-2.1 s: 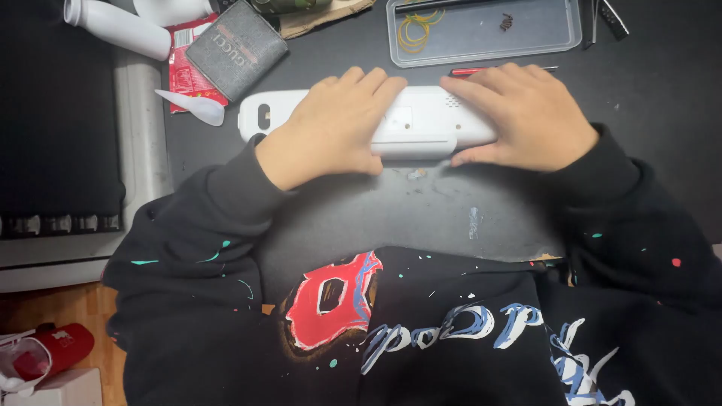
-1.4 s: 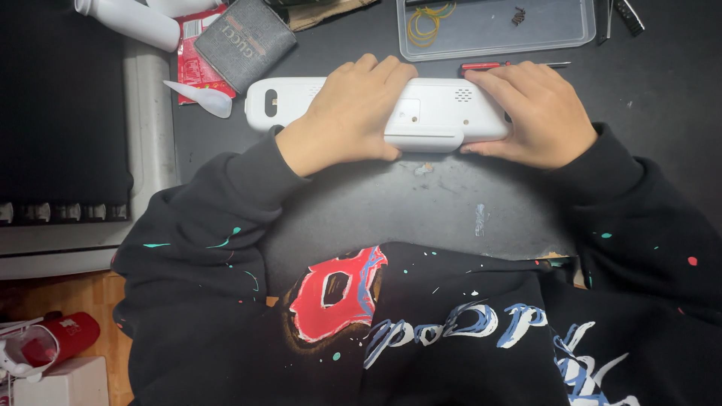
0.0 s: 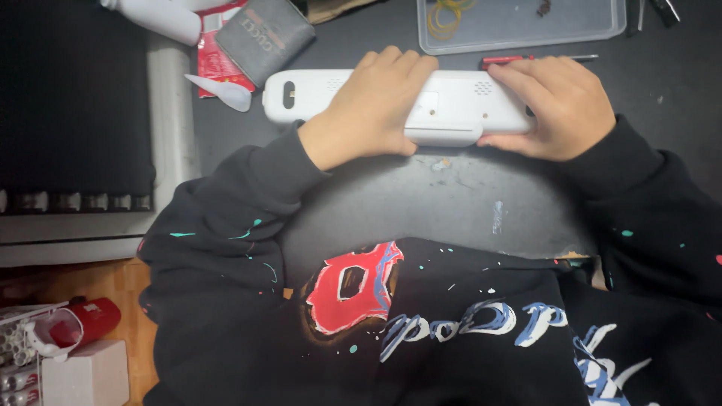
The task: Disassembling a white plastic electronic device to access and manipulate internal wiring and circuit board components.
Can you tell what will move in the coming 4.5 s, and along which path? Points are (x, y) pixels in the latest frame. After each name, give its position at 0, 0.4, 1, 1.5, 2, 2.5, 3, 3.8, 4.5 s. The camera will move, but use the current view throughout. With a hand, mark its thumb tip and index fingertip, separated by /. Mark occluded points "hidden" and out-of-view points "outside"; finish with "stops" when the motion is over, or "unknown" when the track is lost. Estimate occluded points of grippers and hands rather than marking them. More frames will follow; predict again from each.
white plastic device cover with vents: (400, 100) (398, 101) (399, 105) (395, 106) (395, 110) (411, 116) (417, 114) (422, 119) (417, 129)
white device base with circuit board: (431, 140) (431, 141) (432, 143) (429, 146) (431, 146) (415, 151) (431, 148) (431, 151) (411, 166)
left hand: (408, 151)/(425, 77) (405, 150)/(426, 76) (404, 154)/(419, 89) (404, 157)/(415, 93) (407, 156)/(420, 91) (408, 111)/(399, 93) (386, 93)/(388, 81) (390, 109)/(396, 80) (372, 154)/(396, 104)
right hand: (475, 141)/(492, 69) (474, 144)/(491, 72) (472, 146)/(494, 75) (472, 142)/(490, 67) (469, 151)/(488, 75) (476, 145)/(501, 73) (503, 136)/(525, 66) (505, 137)/(526, 70) (491, 149)/(564, 136)

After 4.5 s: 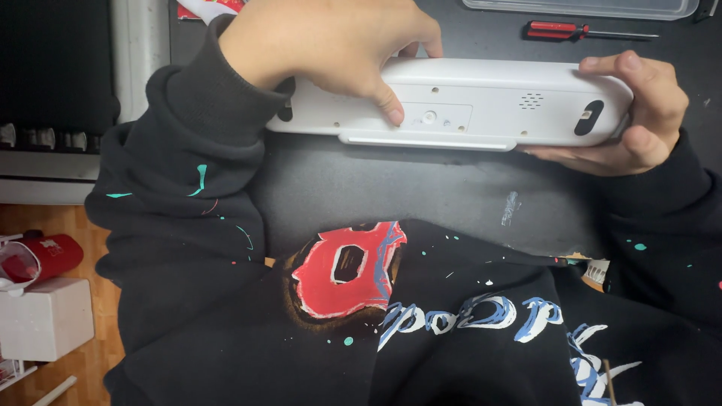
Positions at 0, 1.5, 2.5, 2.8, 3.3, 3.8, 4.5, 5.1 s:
white plastic device cover with vents: (449, 101) (418, 84) (417, 85) (420, 77) (420, 74) (422, 75) (423, 70) (430, 71)
white device base with circuit board: (434, 144) (466, 131) (473, 134) (475, 128) (477, 127) (478, 127) (475, 123) (464, 122)
left hand: (393, 126)/(427, 66) (452, 142)/(464, 65) (453, 142)/(468, 74) (453, 142)/(468, 65) (458, 141)/(463, 63) (454, 138)/(469, 67) (454, 140)/(478, 51) (429, 140)/(515, 19)
right hand: (524, 135)/(635, 135) (520, 144)/(557, 46) (508, 143)/(554, 71) (510, 141)/(566, 66) (511, 140)/(580, 61) (512, 138)/(584, 71) (519, 136)/(588, 45) (522, 136)/(596, 37)

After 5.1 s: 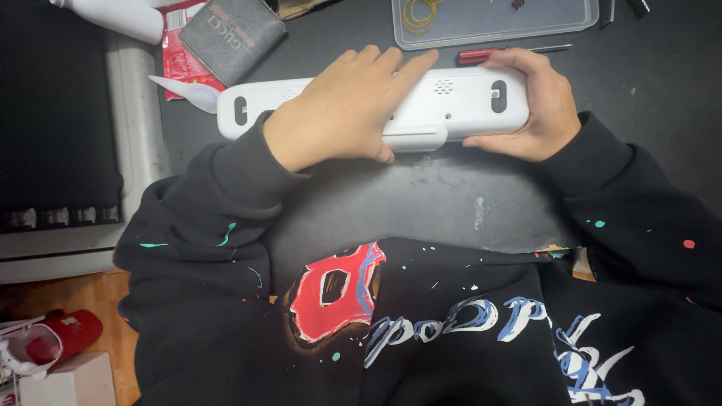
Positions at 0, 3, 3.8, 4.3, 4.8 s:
white plastic device cover with vents: (373, 106) (599, 17) (619, 12) (615, 17) (614, 18)
white device base with circuit board: (408, 143) (371, 117) (429, 122) stops
left hand: (385, 163)/(430, 54) (355, 81)/(260, 61) (384, 135)/(397, 86) (334, 101)/(337, 96) (317, 114)/(327, 113)
right hand: (466, 146)/(499, 57) (665, 11)/(617, 13) (648, 30)/(629, 56) (653, 39)/(622, 57) (651, 31)/(618, 52)

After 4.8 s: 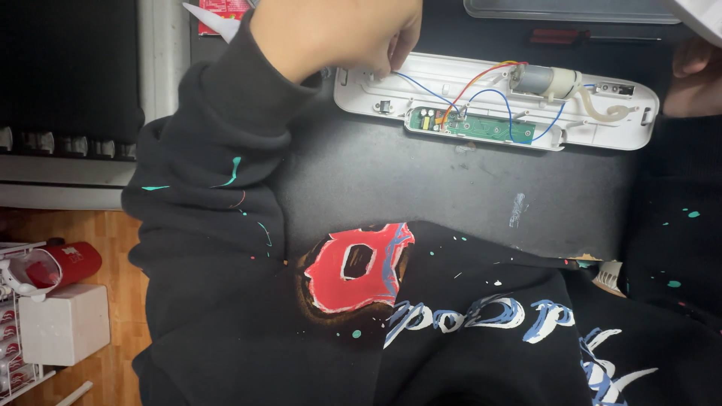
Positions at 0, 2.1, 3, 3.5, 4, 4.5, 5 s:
red-handled screwdriver: (588, 37) (588, 37) (588, 37) (550, 30) (538, 34) (522, 39) (508, 39)
left hand: (368, 75)/(380, 76) (362, 53)/(382, 72) (364, 55)/(387, 54) (357, 49)/(375, 68) (354, 51)/(375, 69) (360, 64)/(376, 69) (362, 99)/(401, 30)
right hand: outside/(696, 57) outside (576, 34)/(613, 6) (550, 55)/(542, 33) (485, 55)/(467, 30) (420, 111)/(437, 110) (418, 108)/(425, 108)

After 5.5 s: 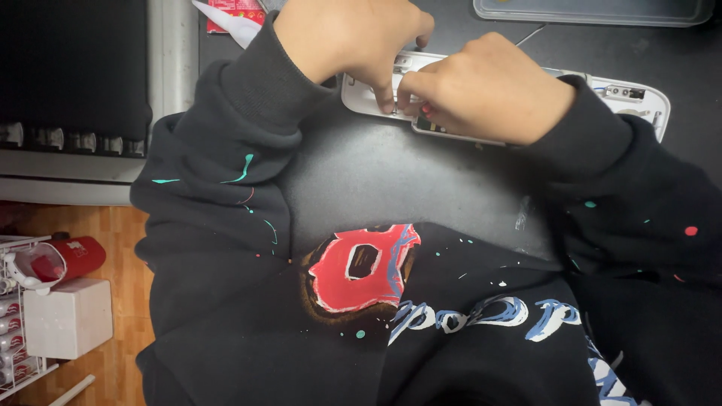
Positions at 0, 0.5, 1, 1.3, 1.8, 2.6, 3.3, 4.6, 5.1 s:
red-handled screwdriver: (522, 42) (516, 45) (505, 42) (496, 40) (428, 88) (459, 56) (443, 81) (435, 83) hidden
left hand: (381, 113)/(414, 42) (390, 115)/(414, 45) (389, 118)/(419, 41) (390, 114)/(419, 44) (397, 114)/(422, 68) (391, 106)/(402, 93) (390, 107)/(405, 97) (402, 113)/(421, 87) (402, 105)/(414, 102)
right hand: (439, 99)/(419, 96) (419, 105)/(415, 96) (414, 106)/(425, 105) (409, 114)/(416, 106) (468, 68)/(418, 64) (472, 60)/outside (461, 82)/(470, 39) (421, 94)/(442, 56) (419, 97)/(430, 84)

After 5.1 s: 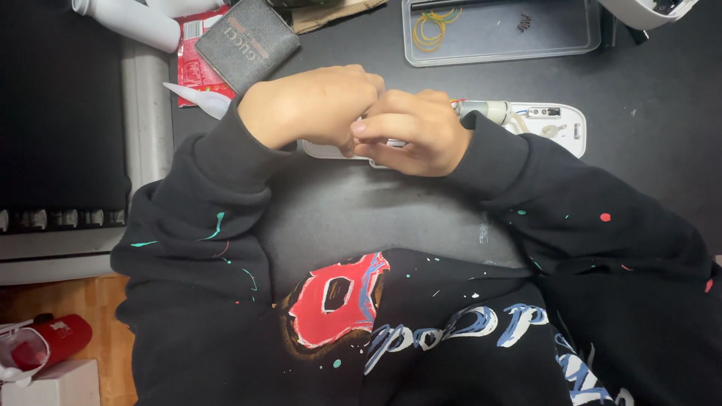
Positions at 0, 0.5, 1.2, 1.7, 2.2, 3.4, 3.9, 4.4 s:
left hand: (350, 146)/(361, 143) (354, 151)/(363, 131) (349, 149)/(361, 128) (353, 150)/(358, 124) (351, 151)/(354, 131) (358, 148)/(354, 137) (353, 146)/(358, 141) (358, 151)/(365, 130)
right hand: (358, 139)/(360, 129) (359, 152)/(366, 139) (366, 150)/(367, 126) (353, 140)/(356, 125) (358, 135)/(343, 127) (374, 136)/(337, 126) (367, 137)/(334, 131) (392, 149)/(353, 141)

